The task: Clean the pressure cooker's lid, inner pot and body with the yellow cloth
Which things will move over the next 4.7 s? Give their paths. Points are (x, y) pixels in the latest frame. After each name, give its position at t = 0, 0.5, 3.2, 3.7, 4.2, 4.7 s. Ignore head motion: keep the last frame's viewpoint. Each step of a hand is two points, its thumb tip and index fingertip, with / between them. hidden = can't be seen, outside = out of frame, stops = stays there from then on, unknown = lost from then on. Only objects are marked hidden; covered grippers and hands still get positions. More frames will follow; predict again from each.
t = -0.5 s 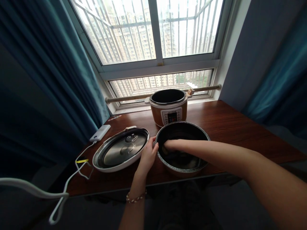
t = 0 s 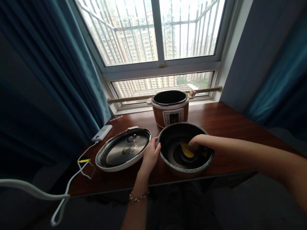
gold inner pot: (185, 150) (185, 150) (197, 143) (193, 144) (192, 146) (190, 148)
yellow cloth with dark edging: hidden (208, 138) (222, 168) (206, 161) (187, 154) (192, 157)
left hand: (161, 143)/(161, 138) (161, 143)/(161, 138) (184, 156)/(187, 159) (180, 160)/(183, 163) unknown

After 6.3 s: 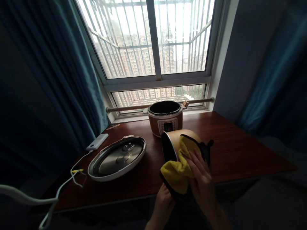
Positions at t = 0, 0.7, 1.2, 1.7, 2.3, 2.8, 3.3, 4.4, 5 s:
gold inner pot: (184, 159) (184, 159) (184, 159) (184, 159) (183, 158) (183, 158) (183, 158) (185, 163) (186, 165)
yellow cloth with dark edging: (184, 166) (194, 165) (196, 159) (198, 161) (190, 168) (184, 170) (185, 164) (195, 151) (200, 150)
right hand: (191, 172)/(186, 157) (201, 170)/(203, 156) (203, 164)/(203, 149) (207, 164)/(208, 152) (191, 180)/(189, 164) (191, 174)/(186, 160) (192, 171)/(184, 158) (201, 153)/(196, 140) (209, 150)/(207, 140)

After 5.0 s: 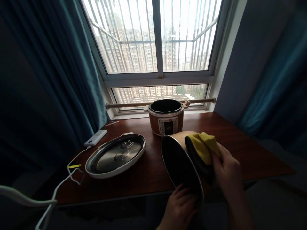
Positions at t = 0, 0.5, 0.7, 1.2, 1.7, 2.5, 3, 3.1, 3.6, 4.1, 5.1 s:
gold inner pot: (187, 165) (181, 162) (183, 160) (186, 161) (186, 159) (190, 159) (189, 156) (189, 156) (194, 153) (192, 153) (190, 150)
yellow cloth with dark edging: (202, 151) (185, 149) (188, 140) (203, 140) (204, 139) (200, 155) (185, 178) (185, 177) (182, 161) (190, 152) (176, 162)
left hand: (198, 212)/(200, 202) (220, 202)/(217, 189) (179, 183)/(186, 175) (200, 144)/(201, 132) (206, 143)/(200, 133) (190, 163)/(192, 161) (170, 174)/(169, 155) (177, 172)/(170, 153) (183, 166)/(184, 150) (191, 140)/(189, 130) (176, 164)/(170, 151)
right hand: (212, 151)/(209, 141) (192, 155)/(180, 148) (193, 142)/(186, 141) (199, 141)/(198, 142) (203, 143)/(205, 120) (200, 133)/(197, 130) (203, 132)/(199, 128) (203, 132)/(200, 128) (213, 162)/(206, 156) (210, 168)/(205, 160) (204, 149)/(200, 144)

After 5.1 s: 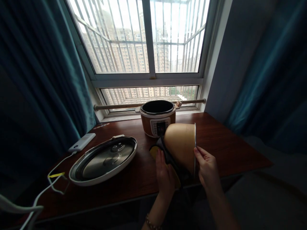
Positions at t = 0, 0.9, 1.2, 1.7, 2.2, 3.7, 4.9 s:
gold inner pot: (181, 150) (182, 153) (183, 154) (185, 150) (186, 150) (191, 142) (192, 134)
yellow cloth with dark edging: (168, 163) (169, 161) (187, 168) (172, 169) (175, 160) (178, 161) (182, 145)
left hand: (168, 164)/(162, 152) (175, 169)/(172, 155) (188, 179)/(192, 167) (169, 168)/(163, 156) (179, 168)/(179, 155) (174, 160)/(170, 148) (186, 160)/(188, 148)
right hand: (194, 148)/(190, 143) (196, 161)/(191, 157) (199, 150)/(194, 149) (198, 164)/(196, 159) (199, 151)/(196, 155) (204, 150)/(200, 146) (200, 144)/(198, 140)

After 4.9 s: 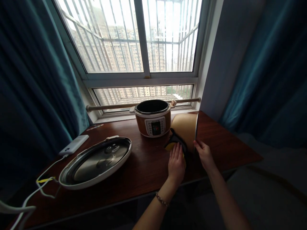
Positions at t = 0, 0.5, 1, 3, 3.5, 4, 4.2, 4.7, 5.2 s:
gold inner pot: (185, 132) (185, 129) (191, 135) (166, 166) stops
yellow cloth with dark edging: (176, 144) (173, 148) (170, 154) (148, 176) (159, 171) (169, 165) (165, 165) (157, 175) (217, 175)
left hand: (180, 158)/(182, 146) (174, 148)/(173, 139) (167, 152)/(166, 141) (148, 194)/(154, 178) unknown
right hand: (194, 142)/(192, 139) (196, 133)/(194, 139) (210, 144)/(205, 142) (185, 187)/(176, 188) unknown

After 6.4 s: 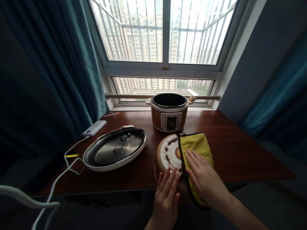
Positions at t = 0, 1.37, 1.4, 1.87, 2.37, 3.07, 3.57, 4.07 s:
yellow cloth with dark edging: (197, 163) (209, 168) (210, 169) (189, 164) (175, 165) (172, 156) (165, 142) (160, 160)
left hand: (174, 192)/(178, 175) (177, 189)/(179, 175) (176, 189)/(179, 175) (178, 197)/(177, 175) (186, 206)/(181, 172) (186, 166)/(189, 154) (173, 134)/(175, 129) (155, 155)/(157, 146)
right hand: (187, 169)/(184, 154) (210, 160)/(203, 154) (212, 163)/(205, 156) (184, 184)/(181, 170) (174, 191)/(166, 171) (200, 173)/(191, 162) (200, 174)/(191, 163) (201, 175)/(192, 164)

